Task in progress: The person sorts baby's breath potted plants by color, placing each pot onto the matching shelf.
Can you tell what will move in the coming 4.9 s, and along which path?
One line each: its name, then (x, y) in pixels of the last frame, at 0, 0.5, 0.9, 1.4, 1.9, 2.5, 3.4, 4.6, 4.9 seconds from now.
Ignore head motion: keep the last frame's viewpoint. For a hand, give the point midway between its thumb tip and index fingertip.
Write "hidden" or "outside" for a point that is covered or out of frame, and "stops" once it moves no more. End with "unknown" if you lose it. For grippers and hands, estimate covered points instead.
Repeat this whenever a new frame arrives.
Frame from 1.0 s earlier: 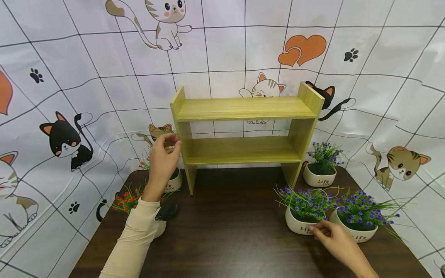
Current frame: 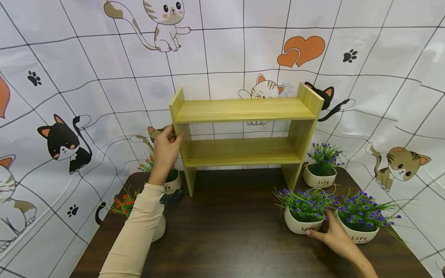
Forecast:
white pot with purple flowers: (304, 214) (300, 214) (297, 212) (289, 210) (279, 198) (261, 182) (233, 165) (212, 148) (211, 147)
right hand: (313, 215) (303, 218) (300, 214) (292, 212) (280, 200) (263, 188) (235, 168) (215, 151) (213, 148)

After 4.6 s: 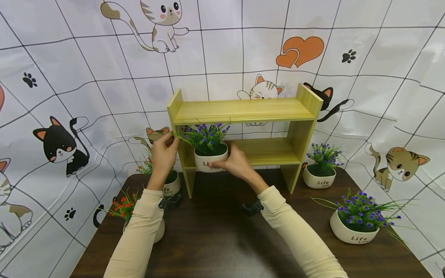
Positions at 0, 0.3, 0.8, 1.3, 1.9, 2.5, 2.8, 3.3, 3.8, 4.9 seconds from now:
white pot with purple flowers: (211, 150) (209, 149) (206, 145) stops
right hand: (214, 152) (212, 150) (210, 145) (210, 142) (209, 142) (219, 141) (225, 146) (254, 152) (298, 157) (387, 182)

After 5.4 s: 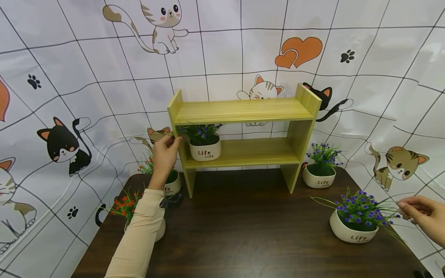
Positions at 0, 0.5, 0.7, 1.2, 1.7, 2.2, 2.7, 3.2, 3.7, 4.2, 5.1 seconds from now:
white pot with purple flowers: (356, 219) (356, 219) (356, 219) (355, 220) (353, 219) (352, 218) (346, 207) (332, 193) (319, 185) (307, 179) (275, 162)

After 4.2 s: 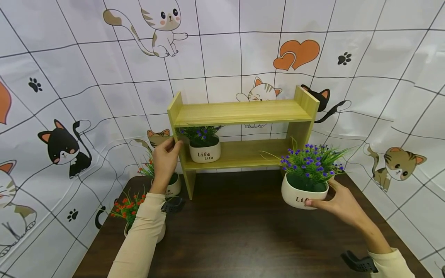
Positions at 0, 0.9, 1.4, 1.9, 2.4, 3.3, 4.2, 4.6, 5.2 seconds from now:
white pot with purple flowers: (306, 180) (274, 163) (263, 157) (254, 153) (248, 150) (245, 147) (240, 145) stops
right hand: (308, 189) (280, 172) (268, 163) (260, 158) (253, 154) (246, 152) (244, 145) stops

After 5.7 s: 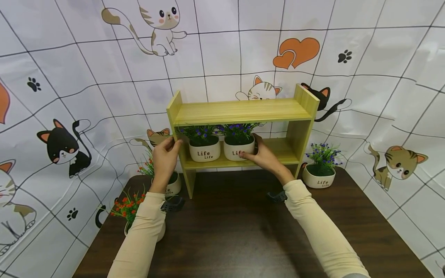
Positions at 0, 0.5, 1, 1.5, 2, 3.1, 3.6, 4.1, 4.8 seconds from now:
right hand: (244, 142) (244, 142) (255, 144) (272, 150) (298, 160) (332, 169) (326, 172) (324, 176) (321, 179)

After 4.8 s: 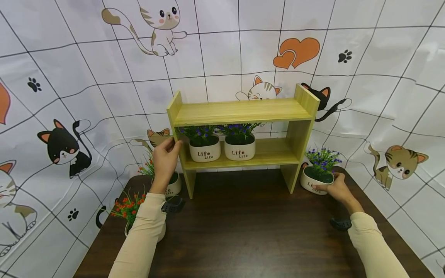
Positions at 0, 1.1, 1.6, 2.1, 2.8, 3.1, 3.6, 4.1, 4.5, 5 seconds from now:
white pot with purple flowers: (318, 175) (321, 175) (324, 175) (331, 173) (333, 169) (333, 167) (331, 165) (325, 162) (317, 158) (304, 153)
right hand: (322, 179) (322, 178) (325, 178) (332, 177) (335, 172) (335, 171) (331, 173) (326, 171) (318, 164) (306, 159)

